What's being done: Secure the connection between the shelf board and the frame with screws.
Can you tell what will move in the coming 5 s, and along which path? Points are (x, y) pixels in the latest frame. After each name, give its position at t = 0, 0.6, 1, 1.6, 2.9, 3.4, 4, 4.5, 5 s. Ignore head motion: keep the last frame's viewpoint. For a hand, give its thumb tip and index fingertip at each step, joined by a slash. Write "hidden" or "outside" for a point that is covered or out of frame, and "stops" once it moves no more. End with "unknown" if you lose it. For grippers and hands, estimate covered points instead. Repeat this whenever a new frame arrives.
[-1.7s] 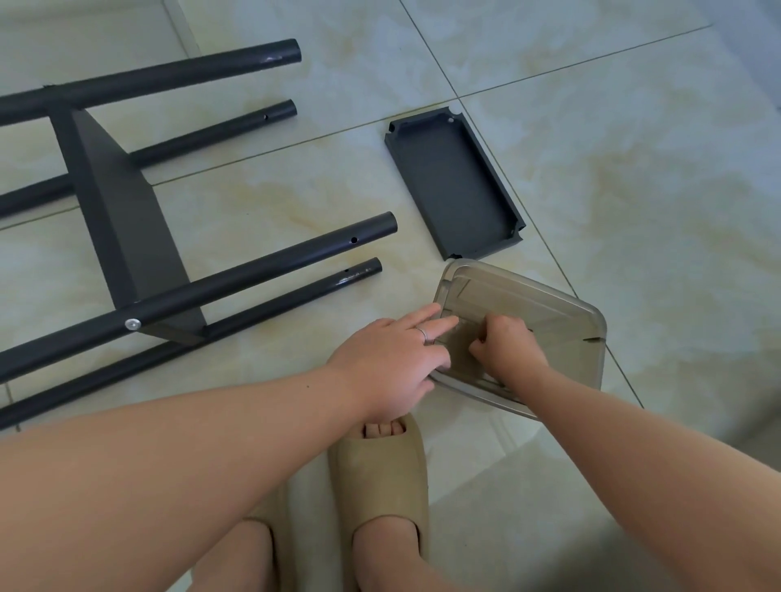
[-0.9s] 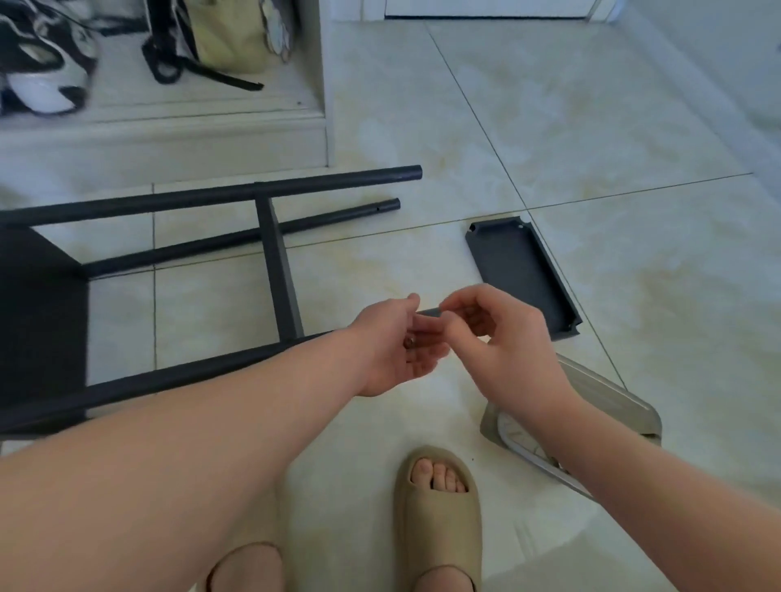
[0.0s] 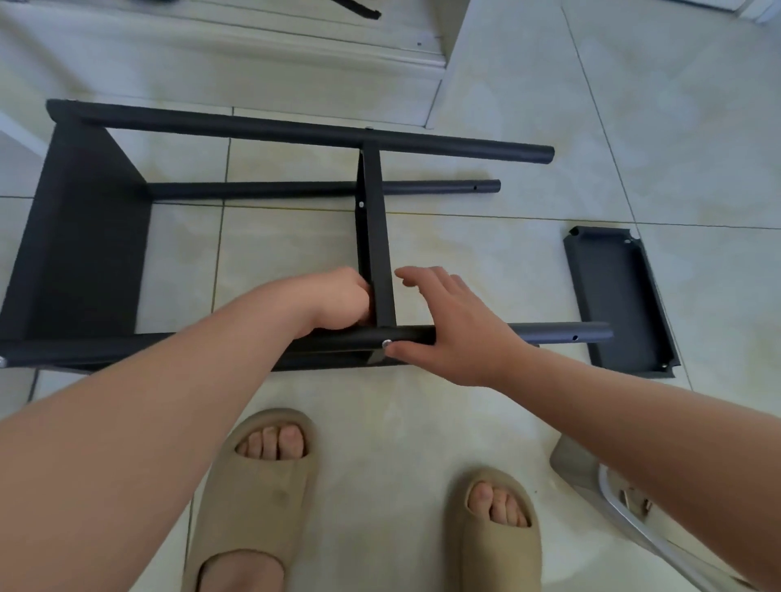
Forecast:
small metal nut: (436, 339) (359, 333) hidden hidden hidden hidden hidden hidden hidden
left hand: (356, 315)/(372, 322) (352, 347)/(367, 349) (358, 346)/(369, 351) (359, 349)/(375, 352) (365, 352)/(378, 358) stops
right hand: (385, 346)/(394, 272) (373, 368)/(365, 269) (371, 367)/(366, 273) (370, 366)/(367, 272) (363, 365)/(367, 273) stops

